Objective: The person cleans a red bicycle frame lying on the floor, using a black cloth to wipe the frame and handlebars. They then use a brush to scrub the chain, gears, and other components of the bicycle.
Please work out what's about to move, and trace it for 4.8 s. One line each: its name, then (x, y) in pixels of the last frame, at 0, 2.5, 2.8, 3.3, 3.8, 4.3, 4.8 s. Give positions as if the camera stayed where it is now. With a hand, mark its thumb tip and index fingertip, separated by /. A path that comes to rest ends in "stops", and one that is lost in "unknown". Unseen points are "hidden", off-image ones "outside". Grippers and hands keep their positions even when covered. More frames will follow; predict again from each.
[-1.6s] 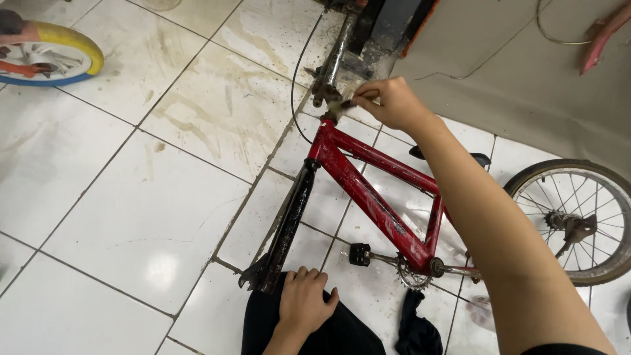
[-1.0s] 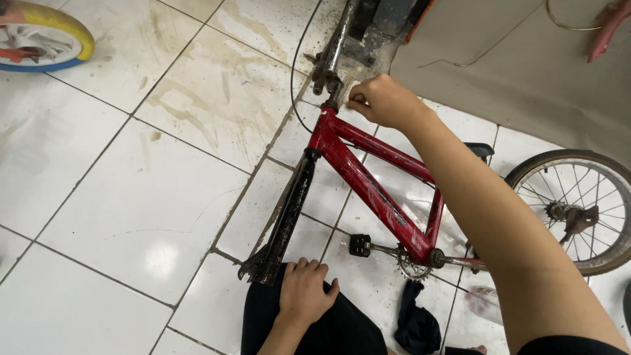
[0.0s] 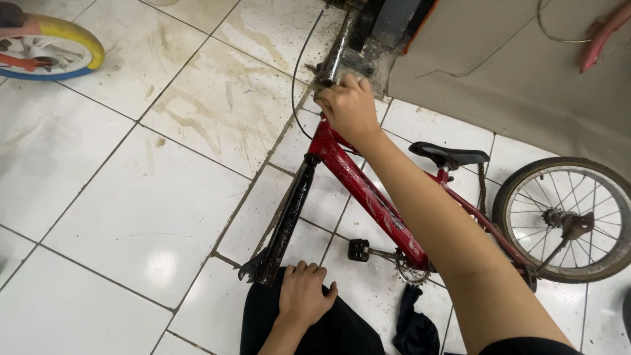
small paintbrush with wooden handle: (325, 90) (347, 44) (346, 47) (345, 44) (372, 19) (356, 59) (339, 73)
right hand: (319, 100)/(322, 98) (353, 35)/(351, 31) (351, 39)/(348, 42) (352, 45)/(349, 44) (373, 13)/(371, 15) (355, 60)/(350, 60) (348, 75)/(341, 74)

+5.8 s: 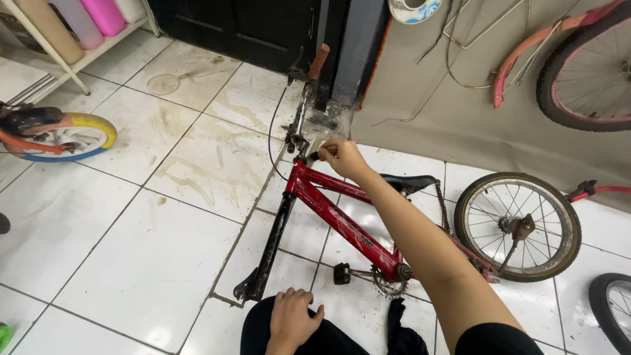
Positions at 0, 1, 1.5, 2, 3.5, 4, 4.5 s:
small paintbrush with wooden handle: (318, 154) (384, 198) (418, 209) (422, 232) (398, 245) (406, 248) (418, 274)
left hand: (322, 306)/(310, 306) (310, 307)/(302, 307) stops
right hand: (320, 151)/(319, 155) (390, 186)/(391, 195) (423, 201)/(421, 203) (423, 231)/(420, 232) (393, 244)/(397, 237) (401, 255)/(404, 248) (419, 276)/(414, 270)

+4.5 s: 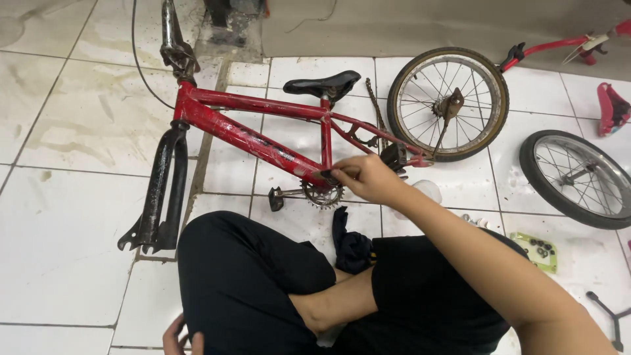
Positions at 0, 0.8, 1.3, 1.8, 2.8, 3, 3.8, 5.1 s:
small paintbrush with wooden handle: (333, 174) (351, 193) (359, 183) (343, 158) (341, 145) (321, 167) (361, 181) (353, 185)
left hand: (197, 330)/(180, 316) (352, 250)/(340, 254) (358, 246)/(347, 250) (359, 248)/(346, 255) (359, 245)/(343, 256) (359, 248)/(342, 257) (355, 251)/(339, 259) (357, 253)/(343, 259)
right hand: (333, 175)/(330, 171) (356, 206)/(350, 197) (363, 193)/(358, 186) (346, 157)/(348, 157) (336, 138)/(342, 144) (316, 169)/(319, 168) (361, 182)/(358, 181) (352, 191)/(351, 188)

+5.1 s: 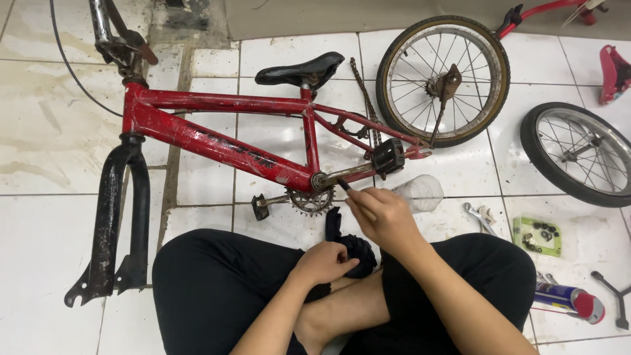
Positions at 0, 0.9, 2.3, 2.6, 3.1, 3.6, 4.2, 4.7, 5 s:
small paintbrush with wooden handle: (350, 191) (419, 181) (379, 184) (363, 191) (364, 190) (378, 182) (386, 191) (362, 195) (360, 190)
right hand: (349, 199)/(347, 196) (438, 181)/(423, 179) (380, 190)/(375, 185) (368, 199)/(360, 195) (368, 192)/(363, 189) (381, 183)/(378, 181) (395, 189)/(384, 189) (367, 204)/(362, 195) (366, 200)/(361, 192)

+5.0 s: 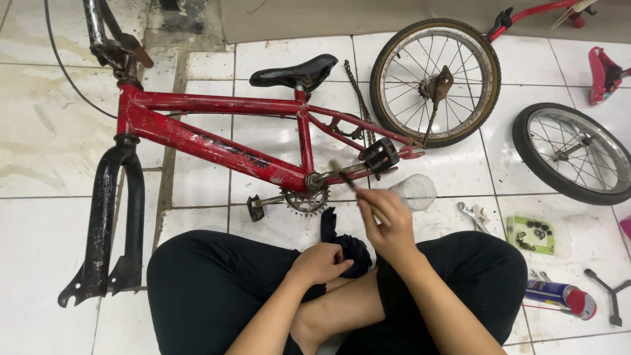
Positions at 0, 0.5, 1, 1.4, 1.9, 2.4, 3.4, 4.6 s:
small paintbrush with wooden handle: (355, 189) (362, 194) (357, 191) (368, 199) (347, 198) (386, 194) (436, 150) (438, 145)
left hand: (352, 261)/(340, 265) (352, 263)/(340, 267) (353, 263)/(341, 266) (353, 263)/(341, 266) (354, 263)/(342, 267) (361, 258)/(354, 259) (380, 172)/(391, 136) (323, 241)/(326, 233)
right hand: (361, 199)/(356, 191) (364, 199)/(358, 195) (359, 198)/(354, 192) (375, 199)/(367, 195) (352, 212)/(348, 197) (399, 195)/(388, 194) (466, 121)/(446, 140) (436, 134)/(436, 140)

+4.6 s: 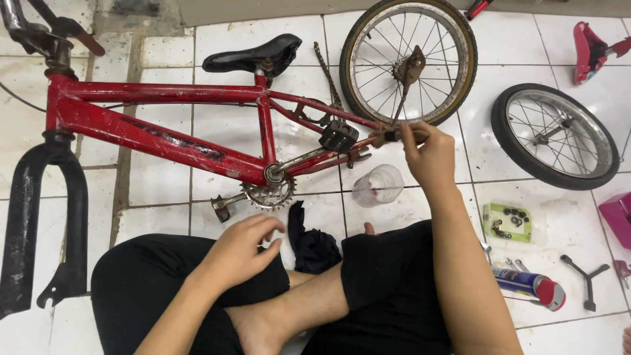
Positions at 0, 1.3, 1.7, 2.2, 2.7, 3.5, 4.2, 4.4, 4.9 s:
small paintbrush with wooden handle: (402, 135) (416, 172) (387, 183) (380, 185) (406, 174) (286, 90) (307, 69) (301, 76) (316, 78)
left hand: (279, 242)/(283, 233) (248, 247)/(235, 245) (248, 243)/(236, 242) (248, 242)/(236, 241) (247, 242)/(235, 241) (275, 243)/(261, 244) stops
right hand: (400, 124)/(400, 130) (422, 152)/(420, 170) (383, 184)/(382, 186) (378, 191)/(393, 195) (407, 176)/(412, 174) (288, 87)/(289, 84) (304, 52)/(324, 61) (299, 56)/(305, 74) (314, 67)/(316, 79)

